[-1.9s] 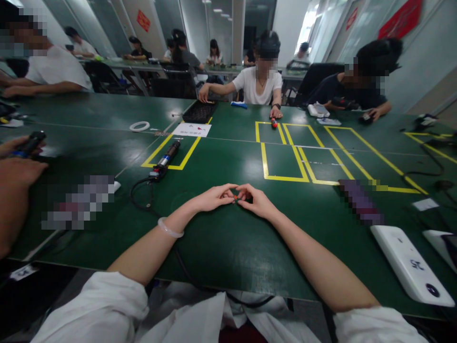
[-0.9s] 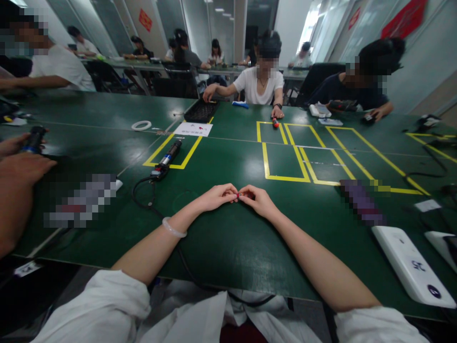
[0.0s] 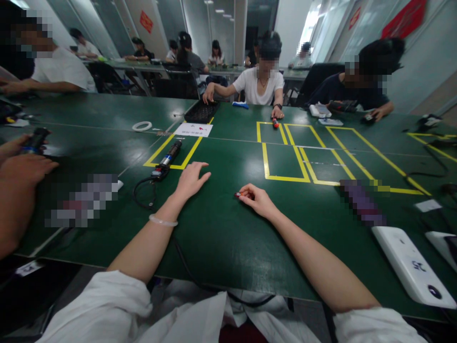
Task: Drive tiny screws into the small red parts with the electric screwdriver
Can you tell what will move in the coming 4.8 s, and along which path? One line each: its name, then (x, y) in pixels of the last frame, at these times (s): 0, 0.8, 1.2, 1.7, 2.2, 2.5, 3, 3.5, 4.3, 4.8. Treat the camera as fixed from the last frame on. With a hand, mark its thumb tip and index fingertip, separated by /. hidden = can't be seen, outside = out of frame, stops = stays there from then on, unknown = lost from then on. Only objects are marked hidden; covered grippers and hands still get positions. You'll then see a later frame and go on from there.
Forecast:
black and blue electric screwdriver: (169, 158) (177, 158) (212, 165) (240, 177) (245, 179) (245, 179) (246, 178) (220, 166) (163, 158) (164, 158)
small red part: (237, 195) (236, 196) (236, 196) (237, 194) (236, 197) (235, 196) (236, 194) hidden hidden (191, 165)
left hand: (209, 174)/(207, 166) (184, 176)/(172, 169) (213, 184)/(206, 173) (234, 200)/(233, 184) (237, 203)/(237, 186) (238, 203)/(238, 187) (239, 199)/(240, 181) (213, 184)/(213, 167) (165, 173)/(157, 168) (194, 170)/(194, 167)

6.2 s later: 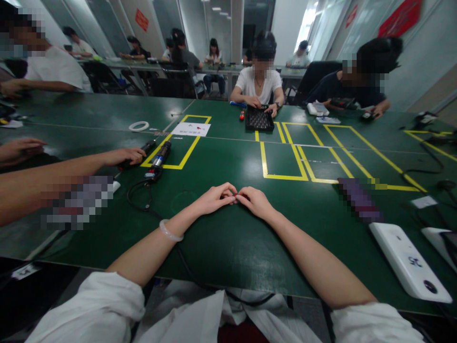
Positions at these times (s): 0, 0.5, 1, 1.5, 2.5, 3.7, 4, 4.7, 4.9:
black and blue electric screwdriver: (160, 159) (160, 159) (160, 159) (159, 159) (223, 171) (241, 179) (242, 178) (203, 161) (179, 159)
left hand: (236, 200)/(236, 196) (236, 198)/(235, 197) (187, 168)/(180, 159) (165, 172)/(153, 166) (220, 190)/(220, 174) (234, 203)/(237, 183) (235, 198)/(237, 181) (202, 177)/(198, 164) (183, 172)/(176, 162)

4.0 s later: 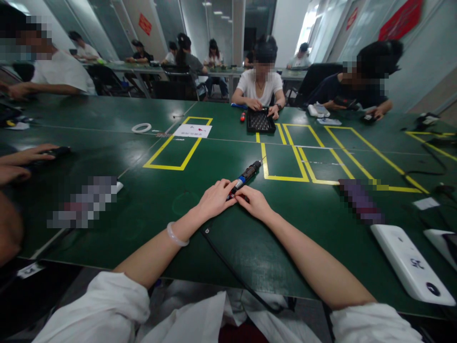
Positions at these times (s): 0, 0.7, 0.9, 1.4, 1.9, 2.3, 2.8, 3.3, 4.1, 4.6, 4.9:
black and blue electric screwdriver: (243, 179) (204, 163) (181, 160) (166, 158) stops
left hand: (236, 199)/(238, 182) (203, 178)/(199, 165) (184, 173)/(178, 163) (169, 174)/(162, 171) (187, 170)/(185, 169) (235, 198)/(240, 188) (236, 201)/(236, 197) (236, 201)/(237, 197) (214, 179)/(214, 176) (175, 173)/(164, 164) (168, 172)/(158, 170)

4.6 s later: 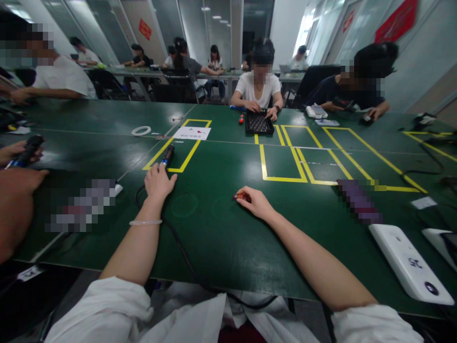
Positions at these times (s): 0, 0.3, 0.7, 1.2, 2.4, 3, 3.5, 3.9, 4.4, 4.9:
black and blue electric screwdriver: (165, 161) (164, 162) (166, 163) (192, 165) (237, 181) (240, 182) (241, 182) (241, 181) (196, 165) (162, 162)
left hand: (175, 175)/(164, 166) (168, 174)/(158, 173) (173, 176)/(163, 172) (195, 181)/(188, 171) (229, 202)/(232, 185) (231, 205)/(235, 185) (234, 206)/(236, 185) (234, 201)/(234, 183) (195, 179)/(189, 168) (164, 177)/(155, 169)

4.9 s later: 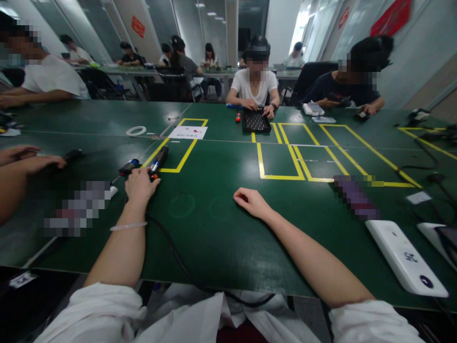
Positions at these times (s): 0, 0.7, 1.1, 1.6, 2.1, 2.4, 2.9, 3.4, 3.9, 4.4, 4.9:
small red part: hidden (205, 181) (227, 198) stops
left hand: (160, 178)/(150, 170) (208, 186)/(207, 184) (226, 198)/(231, 194) (228, 201)/(234, 191) (228, 202)/(229, 200) stops

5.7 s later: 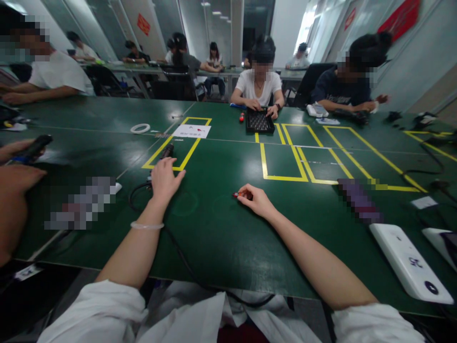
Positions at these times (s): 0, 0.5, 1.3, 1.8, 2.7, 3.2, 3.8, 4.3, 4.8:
black and blue electric screwdriver: (166, 157) (162, 162) (230, 174) (241, 179) (245, 180) (245, 177) (187, 162) (156, 162) (152, 162)
left hand: (185, 172)/(177, 162) (168, 178)/(157, 171) (225, 194)/(222, 179) (233, 201)/(233, 183) (235, 201)/(235, 184) (233, 197)/(234, 180) (185, 176)/(177, 166) (157, 176)/(147, 167) (153, 175)/(145, 176)

